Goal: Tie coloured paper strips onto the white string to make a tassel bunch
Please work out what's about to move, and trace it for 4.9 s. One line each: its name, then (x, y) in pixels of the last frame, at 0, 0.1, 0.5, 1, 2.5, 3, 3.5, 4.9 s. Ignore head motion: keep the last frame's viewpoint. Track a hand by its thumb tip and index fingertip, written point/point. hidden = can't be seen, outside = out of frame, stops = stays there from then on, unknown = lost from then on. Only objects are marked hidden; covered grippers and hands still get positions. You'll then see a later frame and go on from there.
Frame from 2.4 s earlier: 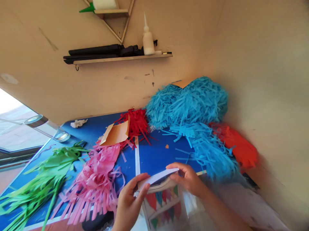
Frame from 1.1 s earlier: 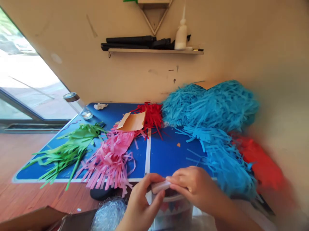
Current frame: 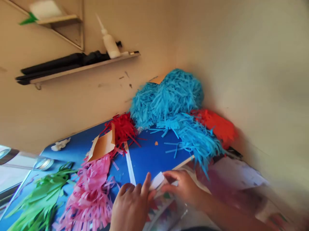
clear packet with printed tassel card and white top: (163, 204) (168, 204) (173, 201) (172, 205) (166, 202) (167, 199) (164, 203) (150, 187)
folded brown paper sheet: (102, 145) (102, 145) (102, 145) (102, 145) (102, 145) (102, 145) (102, 145) (100, 138)
left hand: (151, 190)/(151, 178) (155, 186)/(155, 174) (161, 188)/(167, 175) (163, 193)/(167, 176) unknown
right hand: (160, 190)/(161, 183) (162, 187)/(164, 186) (166, 191)/(171, 195) (163, 193)/(167, 195) (169, 210)/(161, 196) (169, 208)/(161, 195) (170, 196)/(162, 188) (177, 159)/(176, 153)

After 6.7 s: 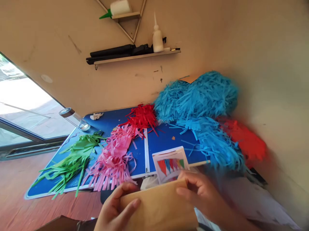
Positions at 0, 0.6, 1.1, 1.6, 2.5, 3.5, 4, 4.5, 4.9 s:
clear packet with printed tassel card and white top: (171, 167) (171, 167) (171, 167) (171, 167) (179, 180) (183, 179) (182, 179) (181, 181) (180, 182)
folded brown paper sheet: (159, 207) (168, 207) (146, 155) (138, 93) (141, 107) stops
left hand: (137, 198)/(135, 191) (160, 184)/(160, 191) (124, 139)/(124, 141) (138, 99)/(139, 103) (168, 179)/(170, 172) (175, 183)/(174, 184) (174, 185)/(172, 187) (172, 185)/(171, 189) (169, 191)/(168, 187)
right hand: (176, 188)/(186, 197) (170, 177)/(168, 179) (227, 171)/(217, 153) (198, 163)/(206, 145) (186, 172)/(195, 145) (186, 183)/(197, 152) (186, 185)/(196, 153) stops

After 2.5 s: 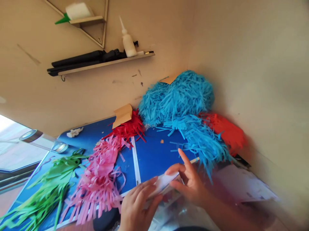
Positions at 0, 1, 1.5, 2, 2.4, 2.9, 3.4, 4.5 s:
clear packet with printed tassel card and white top: (167, 192) (171, 190) (171, 190) (170, 192) (169, 195) (176, 192) (175, 195) (172, 193)
left hand: (157, 193)/(157, 185) (162, 198)/(162, 198) (161, 200)/(161, 202) (161, 199)/(160, 204) (157, 208)/(156, 204) (163, 212)/(164, 194) (158, 210)/(160, 193) (153, 205)/(158, 198)
right hand: (173, 181)/(180, 148) (174, 195)/(180, 158) (174, 198)/(180, 158) (172, 200)/(179, 160) (172, 197)/(180, 160) (175, 200)/(181, 161) (172, 203)/(180, 165) (171, 197)/(178, 155)

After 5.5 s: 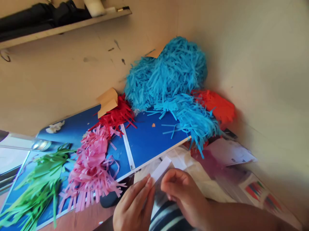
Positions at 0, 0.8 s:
left hand: (150, 189)/(153, 182) (150, 196)/(157, 186)
right hand: (161, 188)/(164, 188) (161, 186)/(170, 181)

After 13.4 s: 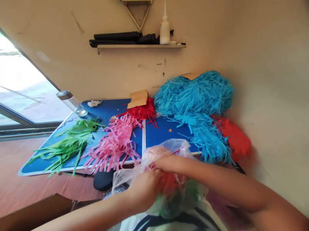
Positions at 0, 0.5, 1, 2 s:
left hand: (161, 182)/(163, 187) (149, 175)/(152, 174) (148, 175)/(149, 175) (153, 180)/(155, 184)
right hand: (150, 161)/(151, 164) (151, 155)/(147, 155) (151, 159)/(149, 164) (152, 169)/(146, 167)

